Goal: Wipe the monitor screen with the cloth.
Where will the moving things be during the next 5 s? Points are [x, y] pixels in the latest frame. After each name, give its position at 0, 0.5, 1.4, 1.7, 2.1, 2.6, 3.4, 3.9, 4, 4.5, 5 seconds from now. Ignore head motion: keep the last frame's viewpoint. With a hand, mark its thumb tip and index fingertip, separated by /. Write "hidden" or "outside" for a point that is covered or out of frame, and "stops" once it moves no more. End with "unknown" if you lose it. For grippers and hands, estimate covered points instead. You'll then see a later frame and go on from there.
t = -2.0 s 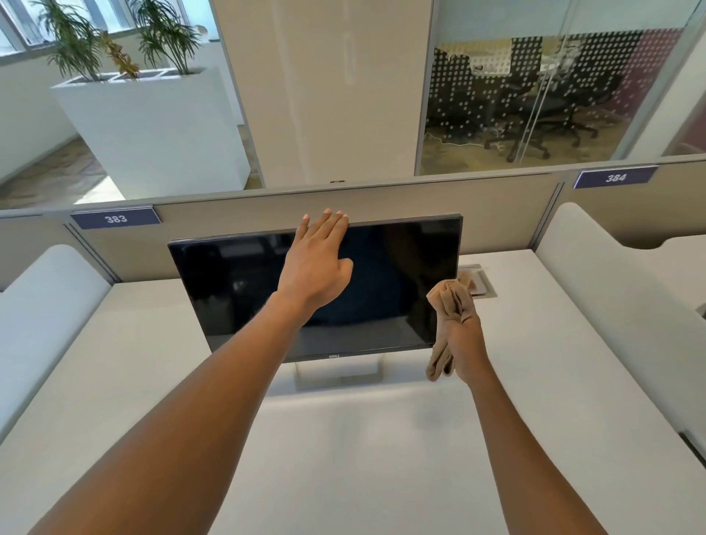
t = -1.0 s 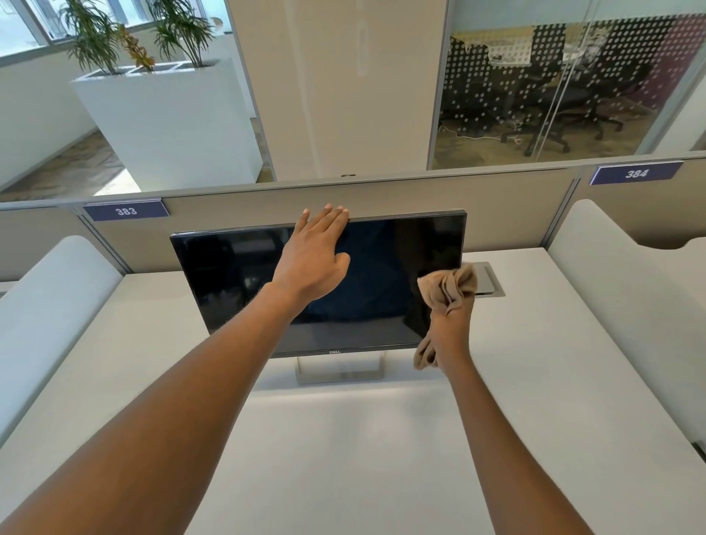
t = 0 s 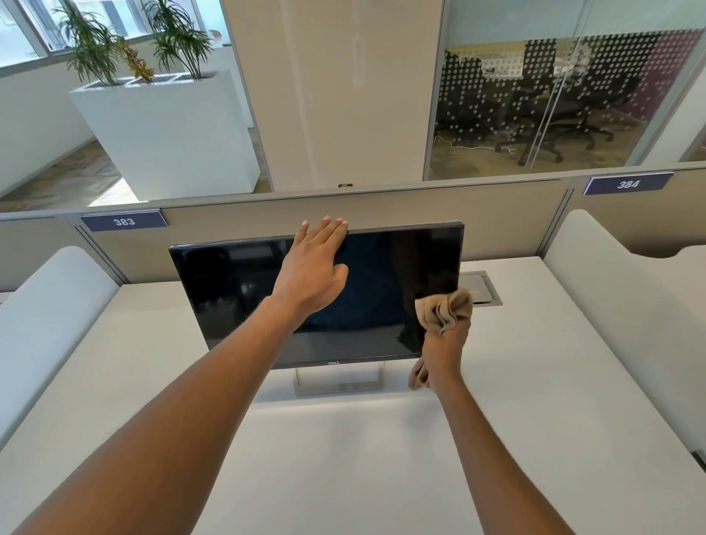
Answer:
brown cloth: [439, 320] [444, 254] [443, 278] [458, 261] [368, 299] [228, 313] [168, 356] [140, 240] [151, 236] [196, 355] [151, 253]
left hand: [337, 260]/[341, 217] [336, 258]/[341, 216] [336, 261]/[340, 218] [340, 253]/[338, 215] [321, 262]/[337, 256] [190, 298]/[203, 290] [167, 327]/[185, 327] [156, 244]/[168, 240] [161, 246]/[177, 243] [201, 347]/[215, 344] [163, 260]/[178, 253]
right hand: [433, 322]/[439, 310] [433, 256]/[439, 239] [436, 260]/[442, 250] [458, 245]/[464, 226] [378, 272]/[372, 259] [231, 265]/[234, 255] [205, 275]/[225, 239] stops

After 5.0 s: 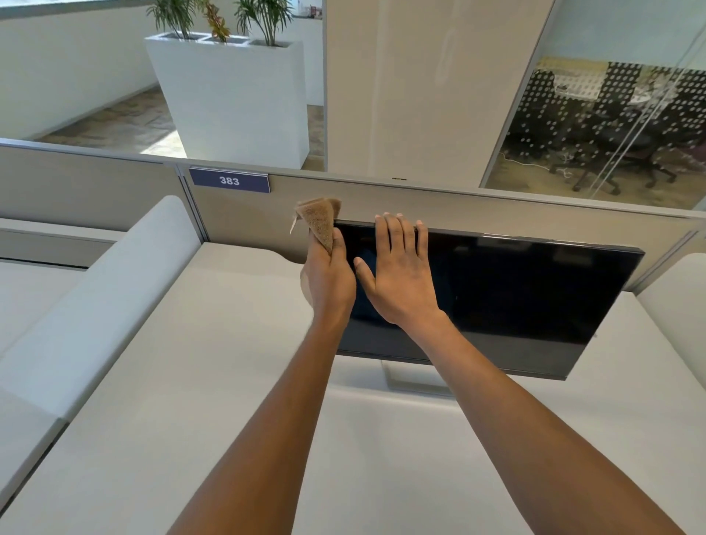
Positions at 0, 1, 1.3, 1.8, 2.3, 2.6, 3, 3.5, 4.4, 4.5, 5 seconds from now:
brown cloth: [319, 224] [319, 218] [311, 306] [320, 296] [359, 220] [410, 234] [458, 276] [613, 326] [494, 430] [497, 435] [492, 423]
left hand: [332, 233]/[340, 228] [332, 230]/[344, 230] [324, 303]/[334, 302] [334, 293]/[333, 283] [350, 188]/[366, 196] [398, 192]/[403, 185] [453, 209]/[451, 203] [425, 238]/[425, 219] [411, 259]/[413, 224] [402, 281]/[410, 252] [355, 418]/[352, 391]
right hand: [360, 256]/[383, 221] [361, 257]/[383, 221] [362, 257]/[383, 223] [367, 257]/[384, 222] [379, 228]/[384, 207] [433, 215]/[413, 216] [486, 268]/[485, 252] [585, 337]/[593, 333] [459, 427]/[473, 398] [459, 432]/[475, 403] [448, 410]/[467, 377]

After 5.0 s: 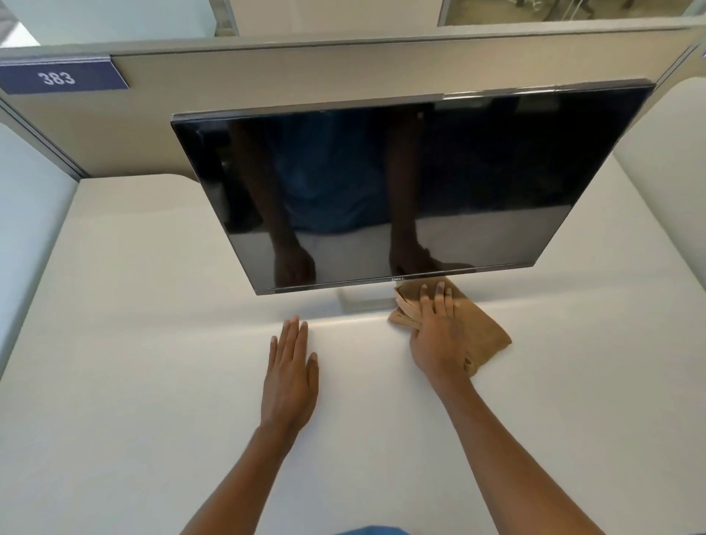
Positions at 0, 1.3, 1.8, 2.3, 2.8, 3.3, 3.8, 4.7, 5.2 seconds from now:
brown cloth: [458, 325] [401, 329] [404, 330] [414, 327] [417, 325] [398, 322] [423, 326] [451, 317] [461, 333]
right hand: [411, 321]/[428, 282] [356, 333]/[366, 291] [355, 329]/[371, 288] [370, 325]/[386, 285] [372, 324]/[386, 286] [357, 330]/[361, 289] [379, 326]/[392, 289] [410, 314]/[421, 282] [466, 335]/[466, 327]

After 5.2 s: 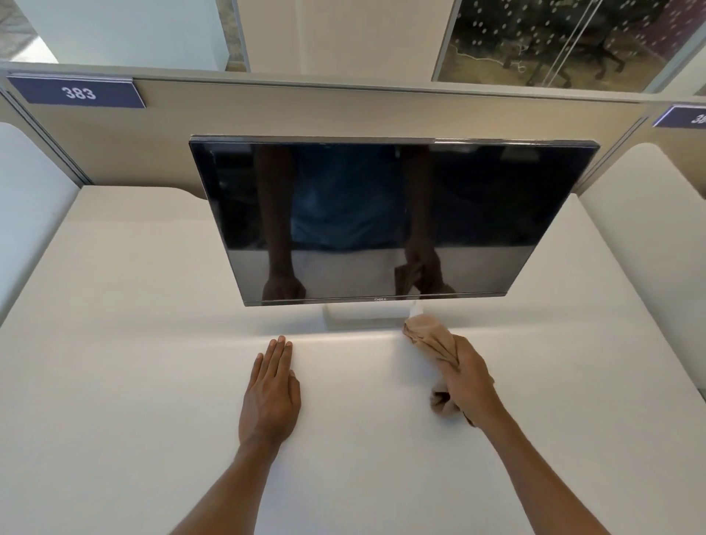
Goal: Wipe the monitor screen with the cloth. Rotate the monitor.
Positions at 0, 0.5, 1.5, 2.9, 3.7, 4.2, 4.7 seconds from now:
brown cloth: [439, 355] [506, 429] [548, 417] [525, 412] stops
black and silver Dell monitor: [384, 224] [384, 224] [384, 224] [388, 226] [393, 227] [395, 230] [398, 230]
left hand: [286, 374]/[285, 345] [288, 376]/[284, 348] [340, 355]/[337, 324] [352, 314]/[336, 305] [346, 310]/[335, 300] stops
right hand: [443, 357]/[444, 349] [510, 402]/[509, 383] [481, 392]/[485, 362] [399, 325]/[400, 316] [395, 331]/[396, 320] [388, 341]/[394, 327] [381, 347]/[391, 332]

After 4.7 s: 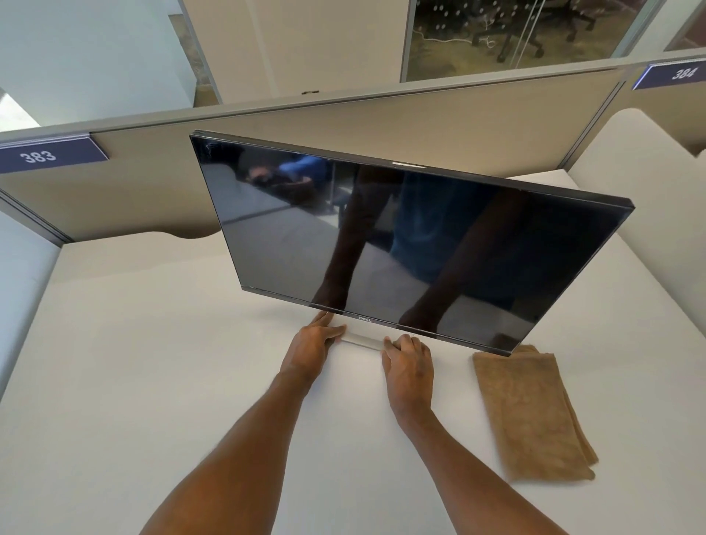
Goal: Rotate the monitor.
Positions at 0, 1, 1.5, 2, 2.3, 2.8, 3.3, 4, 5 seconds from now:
black and silver Dell monitor: [383, 245] [385, 259] [385, 259] [385, 259] [385, 259] [383, 261] [381, 262] [383, 272] [373, 290]
left hand: [338, 333]/[335, 321] [308, 346]/[309, 315] [316, 207]/[301, 149] [321, 169]/[310, 134] [317, 167]/[311, 138] [316, 161]/[315, 137] [316, 150]/[324, 137] [329, 137]/[331, 135] [333, 130]/[344, 129]
right hand: [386, 364]/[394, 348] [361, 349]/[370, 320] [384, 224]/[424, 164] [410, 217]/[445, 158] [412, 220]/[443, 163] [413, 226]/[441, 163] [428, 236]/[440, 168] [410, 241]/[426, 174] [380, 241]/[411, 210]

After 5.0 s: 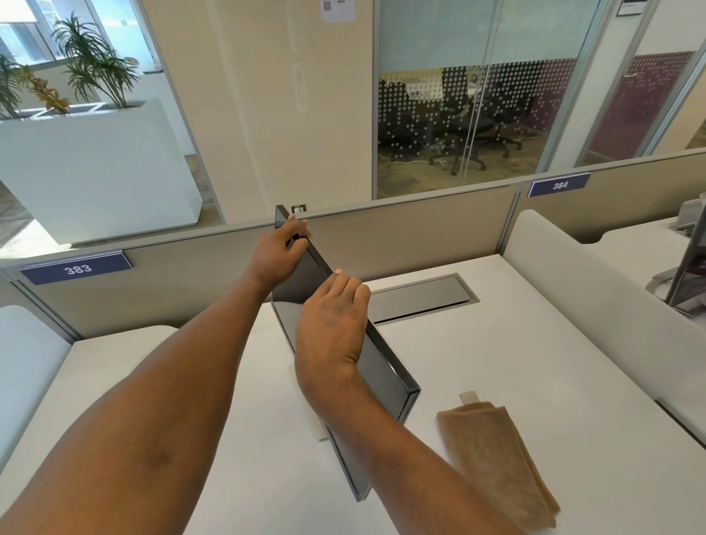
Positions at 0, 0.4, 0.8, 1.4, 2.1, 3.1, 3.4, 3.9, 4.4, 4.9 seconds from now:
black and silver Dell monitor: [331, 347] [330, 350] [332, 359] [335, 354] [332, 357] [322, 350] [316, 344] [312, 344] [308, 342] [315, 339]
left hand: [301, 239]/[309, 238] [300, 239]/[309, 236] [303, 246]/[311, 243] [376, 306]/[329, 262] [381, 338]/[344, 295] [341, 358]/[331, 297] [322, 356]/[323, 299] [303, 342]/[310, 298] [280, 346]/[294, 308] [322, 343]/[284, 298]
right hand: [330, 308]/[350, 287] [325, 311]/[337, 310] [295, 312]/[322, 297] [330, 238]/[315, 222] [312, 248]/[297, 238] [326, 244]/[320, 233] [330, 246]/[328, 236] [336, 246]/[336, 237] [339, 253]/[346, 241] [346, 264]/[346, 228]

